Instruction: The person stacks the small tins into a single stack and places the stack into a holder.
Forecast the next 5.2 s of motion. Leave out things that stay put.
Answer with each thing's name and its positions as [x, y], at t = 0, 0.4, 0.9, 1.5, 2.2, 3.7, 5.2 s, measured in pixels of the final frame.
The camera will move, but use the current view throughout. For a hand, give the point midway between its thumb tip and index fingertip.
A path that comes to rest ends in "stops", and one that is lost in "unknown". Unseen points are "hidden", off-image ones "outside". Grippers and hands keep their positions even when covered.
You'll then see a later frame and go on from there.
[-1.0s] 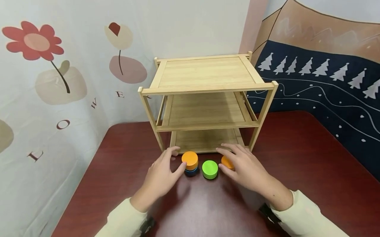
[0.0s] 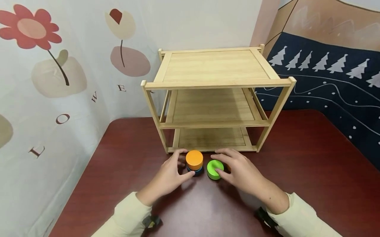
right hand: [208, 164] [208, 167] [207, 170] [209, 173] [210, 175] [210, 177] [207, 175]

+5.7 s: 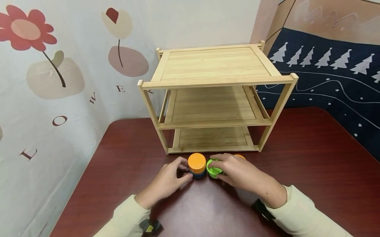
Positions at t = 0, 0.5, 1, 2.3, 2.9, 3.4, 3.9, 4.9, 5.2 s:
lime green round tin: [214, 169] [215, 167] [216, 166] [214, 166] [212, 162] [207, 159] [202, 159] [196, 156] [196, 157]
right hand: [208, 174] [209, 172] [210, 171] [208, 171] [206, 169] [200, 167] [196, 165] [189, 162] [189, 163]

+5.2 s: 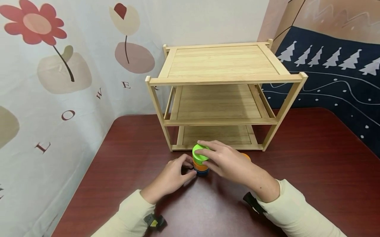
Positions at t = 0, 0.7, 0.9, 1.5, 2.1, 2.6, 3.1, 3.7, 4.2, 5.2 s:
right hand: [194, 160] [193, 159] [194, 158] [201, 157] [210, 156] [218, 156] [224, 157] [227, 157] [227, 157] [231, 163]

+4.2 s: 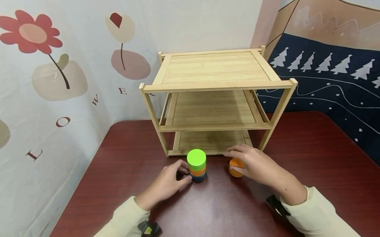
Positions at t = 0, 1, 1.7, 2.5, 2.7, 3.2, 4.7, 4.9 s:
right hand: [223, 161] [227, 167] [226, 169] [225, 169] [225, 169] [224, 169] stops

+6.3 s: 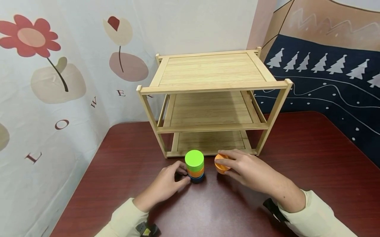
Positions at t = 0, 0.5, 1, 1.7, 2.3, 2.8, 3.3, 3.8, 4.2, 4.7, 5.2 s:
orange round tin: [223, 164] [222, 164] [221, 164] [220, 165] [218, 166] [217, 163] [214, 162] [212, 160] [210, 158] [209, 157] [205, 154]
right hand: [215, 168] [214, 168] [214, 169] [213, 169] [211, 172] [209, 169] [207, 168] [204, 166] [201, 165] [200, 163] [198, 161]

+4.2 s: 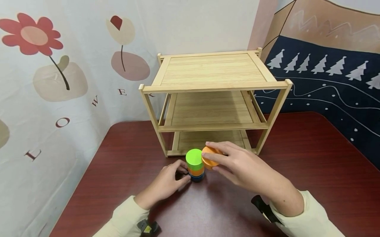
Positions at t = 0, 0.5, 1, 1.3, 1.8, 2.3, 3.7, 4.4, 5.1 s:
orange round tin: [211, 157] [210, 156] [207, 153] [206, 152] [204, 151] [201, 151] [198, 150] stops
right hand: [203, 164] [201, 162] [199, 160] [198, 159] [195, 158] [193, 158] [190, 157] stops

